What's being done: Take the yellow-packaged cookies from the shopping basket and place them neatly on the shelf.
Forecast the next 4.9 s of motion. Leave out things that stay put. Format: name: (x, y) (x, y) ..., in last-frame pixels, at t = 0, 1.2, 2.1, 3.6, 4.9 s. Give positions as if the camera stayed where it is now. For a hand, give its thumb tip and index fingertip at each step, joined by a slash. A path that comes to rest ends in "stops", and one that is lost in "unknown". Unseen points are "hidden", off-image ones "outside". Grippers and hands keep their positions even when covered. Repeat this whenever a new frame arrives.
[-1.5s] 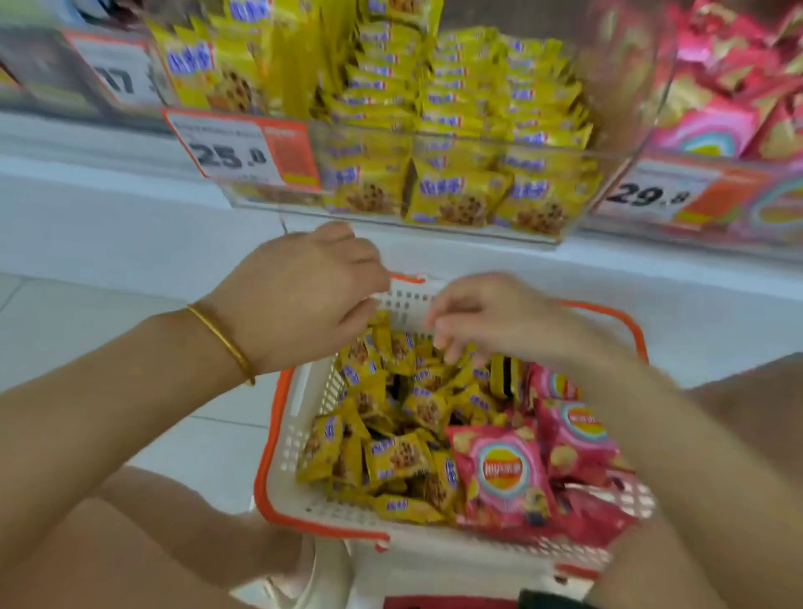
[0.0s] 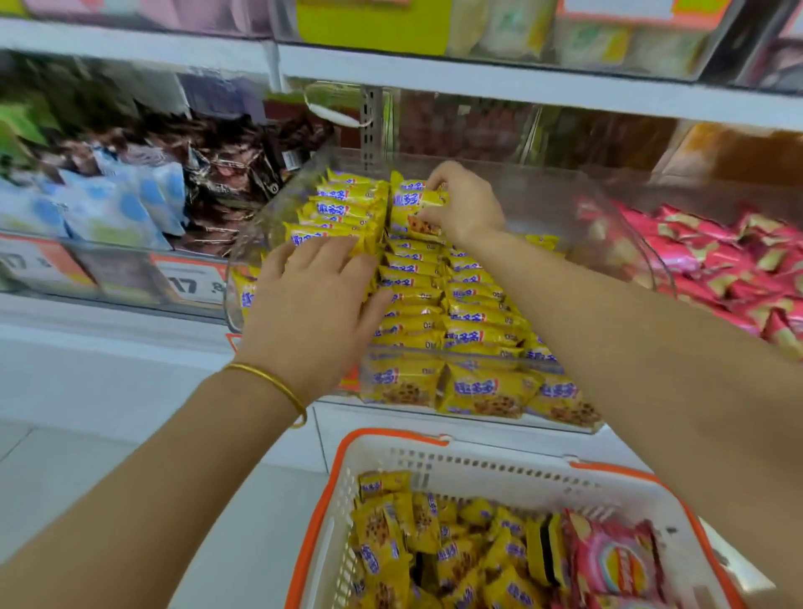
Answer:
yellow cookie packet: (418, 211) (418, 238) hidden hidden hidden
yellow cookie packet: hidden hidden (401, 547) (417, 222) (417, 248)
yellow cookie packet: hidden hidden hidden (376, 592) (413, 555)
left hand: (388, 291)/(365, 285) (415, 388)/(406, 380) (382, 483)/(373, 470) (377, 301)/(352, 287) (395, 503)/(389, 471)
right hand: (419, 207)/(431, 186) (472, 317)/(465, 305) (411, 544)/(428, 560) (423, 219)/(449, 226) (419, 556)/(425, 532)

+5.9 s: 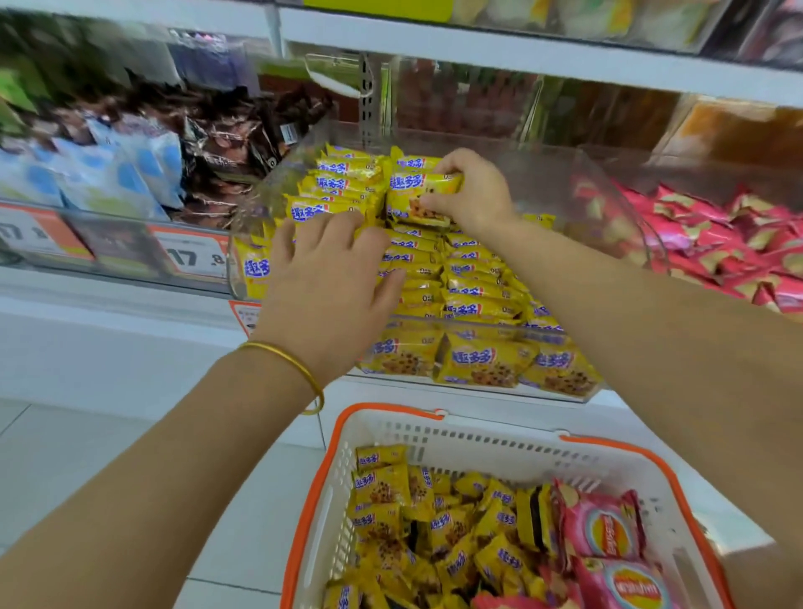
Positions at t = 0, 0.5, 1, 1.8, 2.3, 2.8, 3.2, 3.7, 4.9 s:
yellow cookie packet: (420, 198) (415, 208) (417, 225) (417, 225) hidden hidden hidden hidden hidden
yellow cookie packet: (378, 522) (378, 522) (378, 522) (431, 439) (425, 212) (406, 219) (409, 239) (409, 239) hidden
yellow cookie packet: (380, 485) (380, 485) (380, 485) (380, 485) (380, 485) (380, 485) (380, 485) (375, 493) (410, 227)
left hand: (402, 271)/(376, 260) (400, 268)/(386, 254) (385, 471)/(366, 464) (436, 449)/(438, 417) (381, 234)/(366, 218) (389, 266)/(372, 256) (405, 402)/(404, 388) (375, 448)/(377, 431) (372, 285)/(351, 252)
right hand: (420, 196)/(434, 175) (428, 207)/(438, 175) (401, 505)/(395, 492) (436, 463)/(440, 440) (426, 216)/(441, 187) (411, 224)/(422, 196) (451, 370)/(458, 365) (390, 484)/(416, 459) (418, 225)/(420, 203)

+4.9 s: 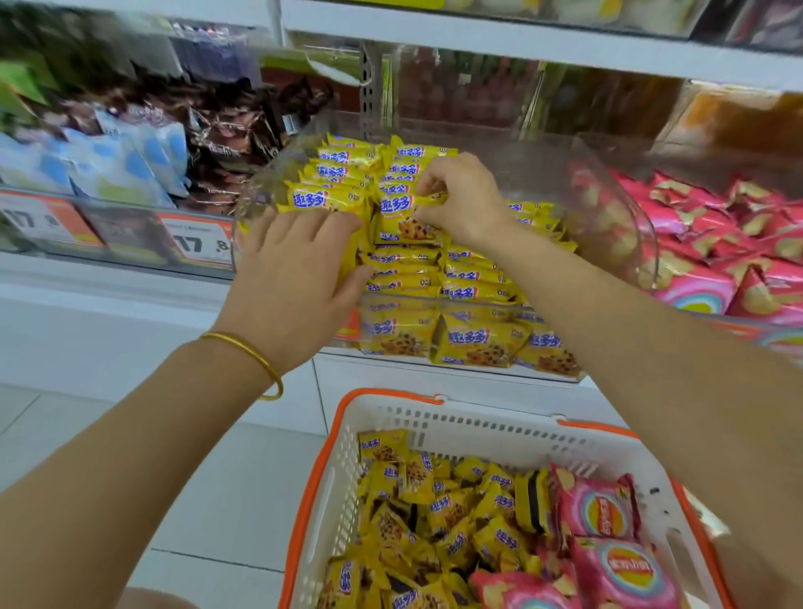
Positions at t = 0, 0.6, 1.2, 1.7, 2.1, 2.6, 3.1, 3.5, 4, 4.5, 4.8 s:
yellow cookie packet: (383, 445) (383, 445) (374, 462) (479, 325) (406, 224) (406, 238) (406, 238) (406, 238) (406, 238) hidden hidden
yellow cookie packet: (418, 476) (418, 476) (418, 476) (418, 476) (418, 476) (418, 476) (413, 470) (415, 475) (455, 401) (412, 238) (399, 242)
left hand: (370, 266)/(351, 236) (373, 413)/(372, 403) (352, 405)/(357, 387) (449, 307)/(434, 255) (368, 274)/(347, 246) (375, 316)/(373, 301) (357, 413)/(348, 412) (397, 490)/(410, 409) (473, 407)/(439, 399) (367, 282)/(359, 252) (365, 284)/(361, 255)
right hand: (416, 212)/(419, 191) (408, 417)/(399, 415) (394, 459)/(385, 442) (461, 326)/(474, 280) (409, 222)/(416, 195) (457, 310)/(451, 290) (417, 512)/(397, 473) (420, 459)/(418, 447) (481, 392)/(465, 372) (417, 239)/(427, 204) (403, 249)/(411, 215)

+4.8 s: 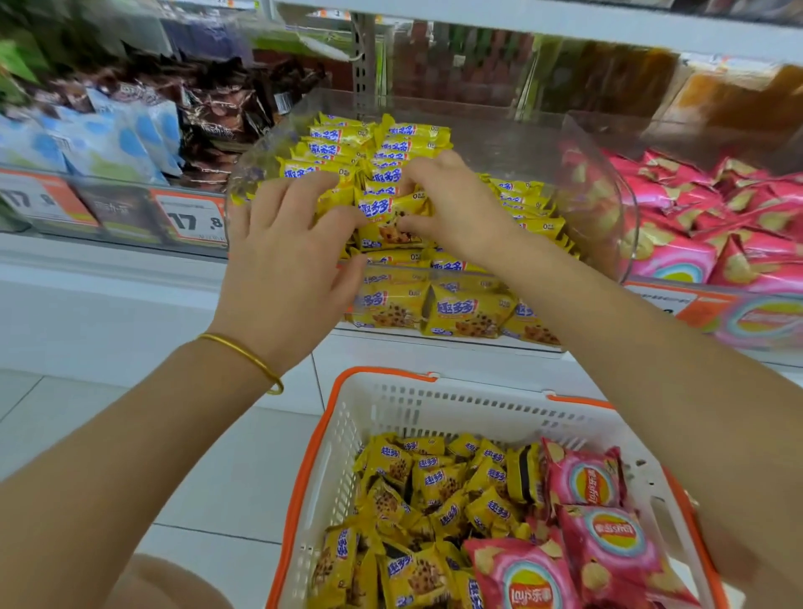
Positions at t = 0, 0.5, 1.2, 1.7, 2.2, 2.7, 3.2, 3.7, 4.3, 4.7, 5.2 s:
yellow cookie packet: (524, 473) (501, 466) (461, 453) (452, 292) (387, 229) (392, 231) (392, 231) (392, 231) hidden hidden hidden
yellow cookie packet: (439, 483) (439, 483) (439, 483) (439, 483) (439, 483) (439, 483) (438, 488) (430, 399) (379, 239) stops
yellow cookie packet: hidden hidden hidden hidden hidden hidden hidden (388, 511) (388, 511) (388, 511) (348, 536)
left hand: (354, 254)/(351, 227) (409, 422)/(405, 419) (456, 432)/(455, 391) (440, 278)/(433, 271) (349, 257)/(331, 240) (376, 405)/(374, 397) (385, 397)/(389, 386) (448, 364)/(423, 349) (332, 260)/(344, 228) (357, 326)/(367, 312) (364, 418)/(368, 413)
right hand: (393, 223)/(401, 190) (486, 453)/(476, 449) (473, 440)/(478, 429) (460, 320)/(491, 280) (397, 236)/(402, 197) (436, 406)/(427, 405) (452, 491)/(440, 471) (418, 409)/(434, 359) (383, 245)/(386, 215) (439, 338)/(427, 327) (356, 519)/(367, 530)

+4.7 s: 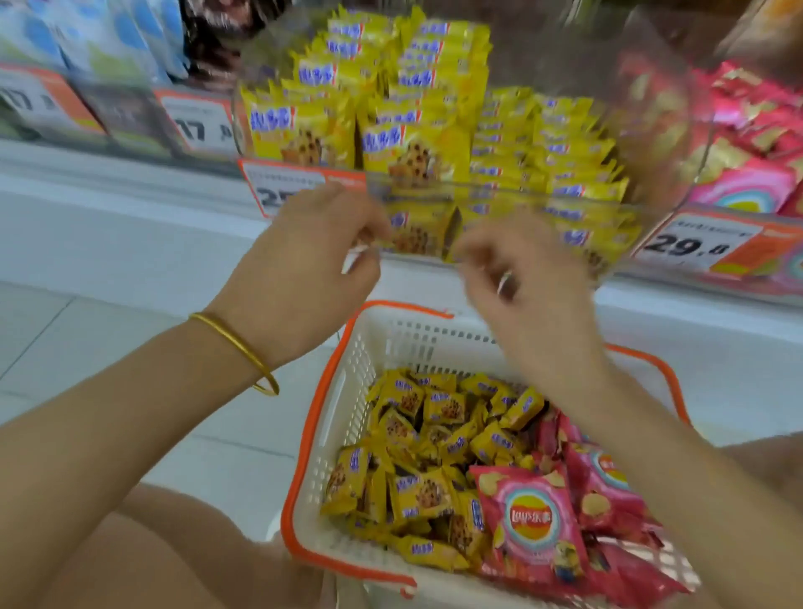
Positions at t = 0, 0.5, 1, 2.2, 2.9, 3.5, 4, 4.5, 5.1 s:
yellow cookie packet: (398, 431) (360, 456) (435, 407) (443, 138) (436, 142) (425, 156) (431, 152) (430, 154) (401, 173)
yellow cookie packet: (423, 495) (423, 495) (423, 495) (423, 495) (423, 495) (423, 495) (423, 495) (423, 495) (424, 469)
left hand: (374, 243)/(386, 230) (379, 345)/(383, 342) (409, 385)/(407, 348) (405, 120)/(423, 70) (402, 161)/(412, 100) (392, 154)/(382, 127) (397, 198)/(420, 147) (395, 197)/(418, 155) (410, 355)/(406, 354)
right hand: (462, 262)/(450, 249) (368, 442)/(378, 453) (447, 395)/(450, 400) (452, 154)/(458, 114) (435, 160)/(450, 112) (470, 91)/(465, 144) (451, 125)/(452, 116) (464, 113)/(455, 125) (425, 444)/(429, 420)

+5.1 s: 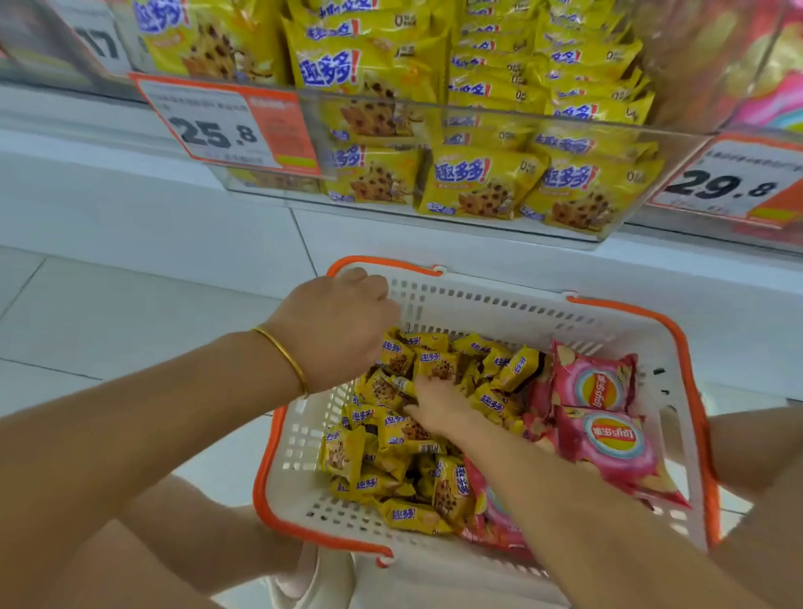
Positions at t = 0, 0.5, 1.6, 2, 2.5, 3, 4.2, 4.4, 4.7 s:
yellow cookie packet: (409, 431) (457, 342) outside outside outside outside outside outside hidden
yellow cookie packet: hidden hidden hidden hidden hidden hidden (533, 240) (546, 196) outside
left hand: (382, 320)/(380, 318) (438, 324)/(431, 285) outside outside outside (451, 259)/(450, 251) (553, 259)/(580, 208) (575, 206)/(577, 187) outside
right hand: (413, 405)/(418, 380) (468, 340)/(452, 324) outside outside outside (542, 205)/(538, 198) (631, 235)/(559, 245) (560, 227)/(555, 189) outside

